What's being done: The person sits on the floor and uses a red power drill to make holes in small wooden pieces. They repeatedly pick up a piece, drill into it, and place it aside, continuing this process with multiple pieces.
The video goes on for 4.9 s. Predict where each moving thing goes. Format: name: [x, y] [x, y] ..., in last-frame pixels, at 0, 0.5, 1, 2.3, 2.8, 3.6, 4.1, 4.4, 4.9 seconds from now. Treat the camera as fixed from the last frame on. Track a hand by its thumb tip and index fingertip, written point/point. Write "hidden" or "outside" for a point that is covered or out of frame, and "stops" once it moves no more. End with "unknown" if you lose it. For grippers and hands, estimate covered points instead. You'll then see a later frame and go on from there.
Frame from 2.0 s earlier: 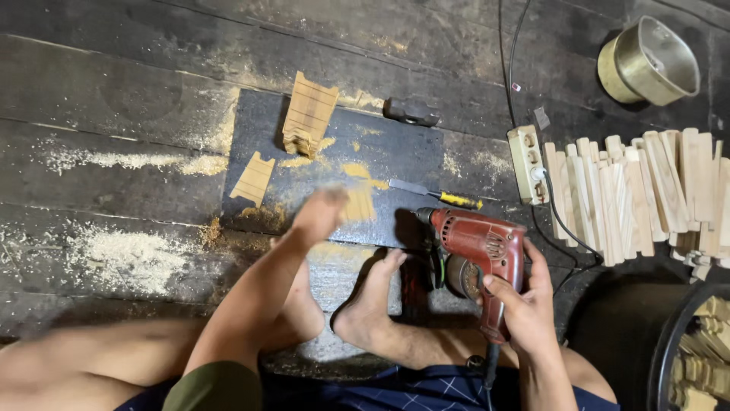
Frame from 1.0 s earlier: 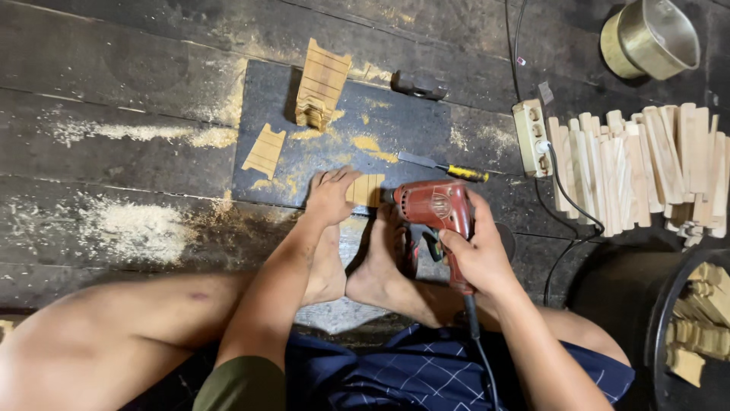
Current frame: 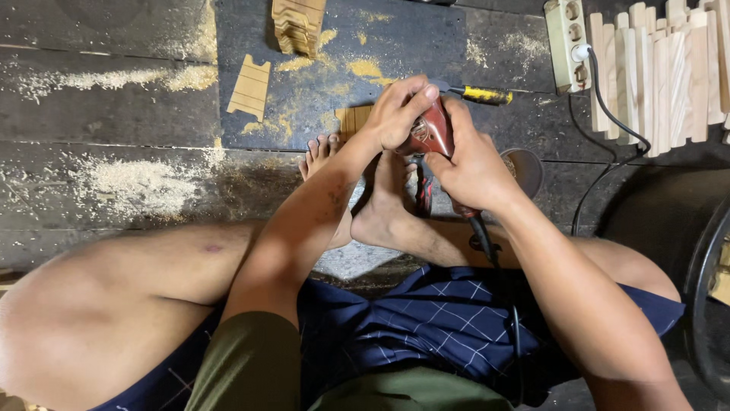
red power drill: [430, 131] [430, 133] [430, 133] [404, 131] [399, 132] [398, 130] [489, 102] [476, 106] [456, 118]
left hand: [434, 90]/[429, 106] [433, 89]/[420, 109] [431, 91]/[420, 110] [402, 85]/[395, 106] [395, 88]/[397, 107] [388, 89]/[394, 109] [340, 134]/[382, 100] [353, 114]/[337, 111] [355, 118]/[341, 108]
right hand: [424, 155]/[438, 98] [433, 157]/[438, 99] [432, 159]/[439, 104] [409, 156]/[409, 99] [400, 155]/[403, 99] [403, 156]/[404, 102] [496, 141]/[525, 78] [481, 141]/[509, 84] [466, 150]/[484, 95]

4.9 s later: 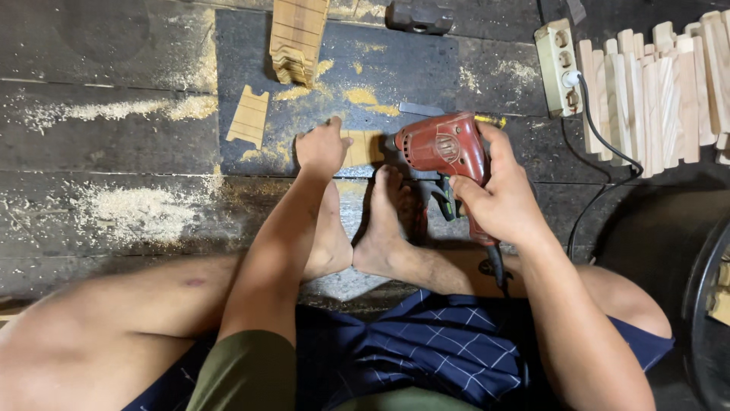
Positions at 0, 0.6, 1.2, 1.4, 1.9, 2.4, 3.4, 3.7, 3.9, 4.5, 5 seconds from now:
red power drill: [447, 148] [436, 153] [426, 157] [420, 159] [417, 159] [416, 160] [387, 160] [384, 159] [385, 160] [393, 158] [522, 115]
grooved wooden piece: [360, 147] [360, 152] [345, 147] [345, 147] [345, 147] [345, 147] [345, 147] [345, 147] [345, 147] [345, 147] [358, 152]
left hand: [352, 142]/[338, 132] [353, 144]/[341, 132] [419, 124]/[430, 133] [405, 127]/[417, 142] [403, 127]/[413, 143] [402, 130]/[413, 144] [373, 122]/[377, 142] [368, 124]/[379, 143] [368, 124]/[378, 142] [380, 118]/[392, 132] [347, 172]/[352, 132]
right hand: [457, 180]/[473, 127] [447, 183]/[462, 131] [427, 189]/[434, 135] [422, 187]/[426, 131] [420, 186]/[426, 132] [421, 189]/[425, 136] [393, 186]/[396, 136] [388, 188]/[392, 137] [389, 189]/[393, 138] [392, 186]/[402, 137] [524, 151]/[571, 97]

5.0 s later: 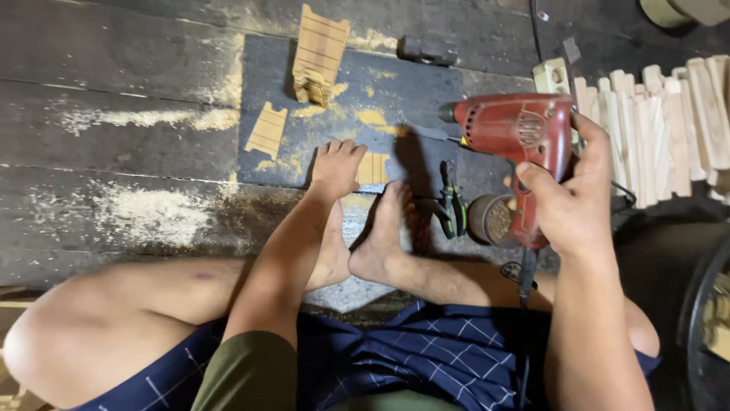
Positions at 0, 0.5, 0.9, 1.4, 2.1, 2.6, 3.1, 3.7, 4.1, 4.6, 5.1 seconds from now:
red power drill: [522, 135] [521, 131] [512, 139] [510, 135] [510, 142] [505, 146] [487, 157] [451, 170] [428, 168] [420, 172] [419, 174]
grooved wooden piece: [367, 168] [258, 144] [249, 85] [251, 92] stops
grooved wooden piece: [321, 43] [321, 43] [321, 43] [321, 43] [322, 45] [363, 142] [363, 169] [367, 170] [355, 162] stops
narrow tapered wooden piece: [267, 130] [267, 130] [267, 130] [277, 146] [258, 158] stops
left hand: [356, 186]/[363, 149] [276, 162]/[274, 162] [267, 106]/[224, 85] [276, 163]/[255, 136] [350, 65]/[309, 34] [378, 142]/[356, 133] [366, 177]/[363, 148] [361, 177]/[361, 156] [421, 133]/[430, 146] [414, 135]/[415, 157] [414, 137]/[412, 159]
right hand: [524, 167]/[566, 120] [521, 164]/[562, 118] [516, 172]/[553, 126] [512, 165]/[548, 122] [526, 170]/[561, 131] [516, 175]/[551, 134] [492, 185]/[519, 145] [456, 198]/[478, 154] [427, 191]/[438, 141] [423, 196]/[431, 147] [422, 197]/[429, 151]

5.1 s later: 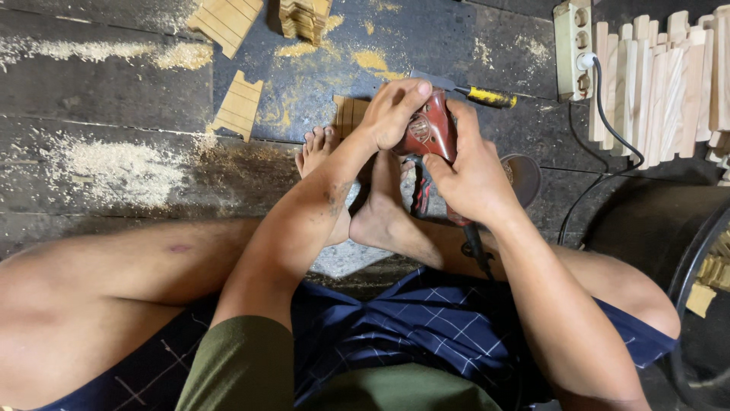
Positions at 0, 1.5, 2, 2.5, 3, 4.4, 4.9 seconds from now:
red power drill: [429, 130] [400, 129] [397, 129] [418, 125] [465, 115] [430, 133] [428, 135]
left hand: [426, 85]/[419, 112] [393, 82]/[407, 90] [390, 86]/[400, 106] [342, 48]/[362, 54] [360, 119]/[354, 97] [425, 96]/[429, 111] [424, 97]/[428, 114]
right hand: [432, 158]/[443, 102] [407, 156]/[411, 103] [404, 157]/[410, 106] [434, 162]/[455, 97] [476, 151]/[505, 95] [426, 160]/[445, 106] [425, 162]/[445, 107]

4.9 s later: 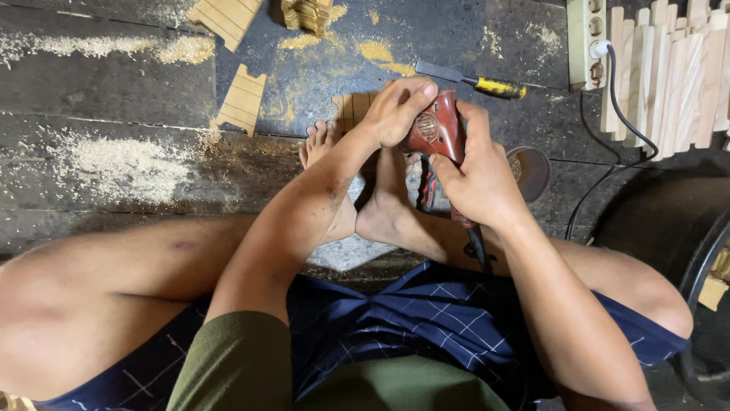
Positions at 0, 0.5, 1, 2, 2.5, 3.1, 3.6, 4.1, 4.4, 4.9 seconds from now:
red power drill: [436, 129] [436, 129] [437, 127] [407, 123] [404, 124] [536, 96] [567, 93] [550, 92] [540, 94] [531, 97]
grooved wooden piece: [355, 108] [355, 108] [355, 108] [355, 108] [355, 108] [370, 115] [291, 80] [225, 9] [226, 8] [244, 16]
left hand: [431, 90]/[435, 106] [433, 87]/[432, 110] [442, 84]/[445, 98] [399, 78]/[401, 104] [394, 82]/[405, 100] [381, 116]/[379, 79] [277, 81]/[265, 102] [215, 34]/[223, 36] [252, 35]/[201, 4] [266, 49]/[238, 7]
right hand: [432, 157]/[453, 101] [440, 159]/[455, 107] [436, 155]/[457, 109] [412, 153]/[422, 100] [408, 154]/[419, 102] [540, 144]/[596, 83] [569, 134]/[624, 84] [551, 130]/[601, 77] [544, 132]/[591, 79] [535, 135]/[578, 83]

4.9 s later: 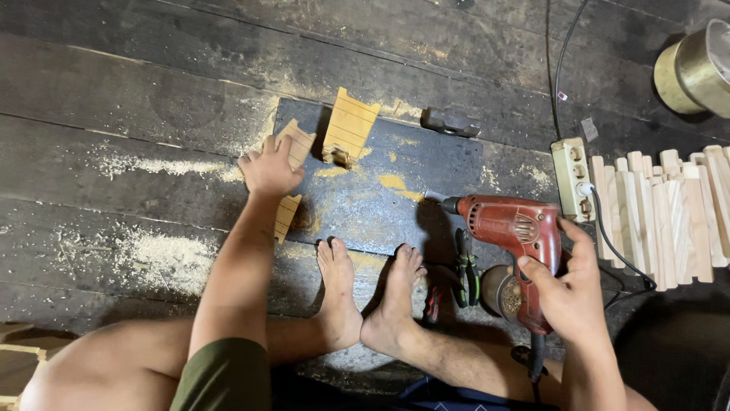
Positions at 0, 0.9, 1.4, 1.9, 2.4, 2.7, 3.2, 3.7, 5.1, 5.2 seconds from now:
red power drill: [519, 229] [515, 231] [499, 240] [464, 249] [445, 251] [441, 251] [441, 249] [439, 249] [415, 244] [413, 243]
grooved wooden piece: [350, 121] [381, 156] [375, 225] [375, 224] [371, 216] stops
left hand: [305, 168]/[288, 138] [398, 133]/[383, 113] [376, 222]/[362, 208] [375, 220]/[363, 203] [444, 224]/[438, 228] [439, 222]/[433, 229] [441, 222]/[432, 228] [441, 222]/[432, 228] [413, 212]/[406, 221] [413, 213]/[407, 222]
right hand: [524, 262]/[558, 222] [525, 264]/[559, 225] [506, 271]/[535, 231] [468, 281]/[492, 237] [444, 277]/[454, 231] [439, 274]/[449, 231] [440, 274]/[450, 230] [439, 274]/[451, 233] [413, 269]/[422, 225] [413, 269]/[422, 226]

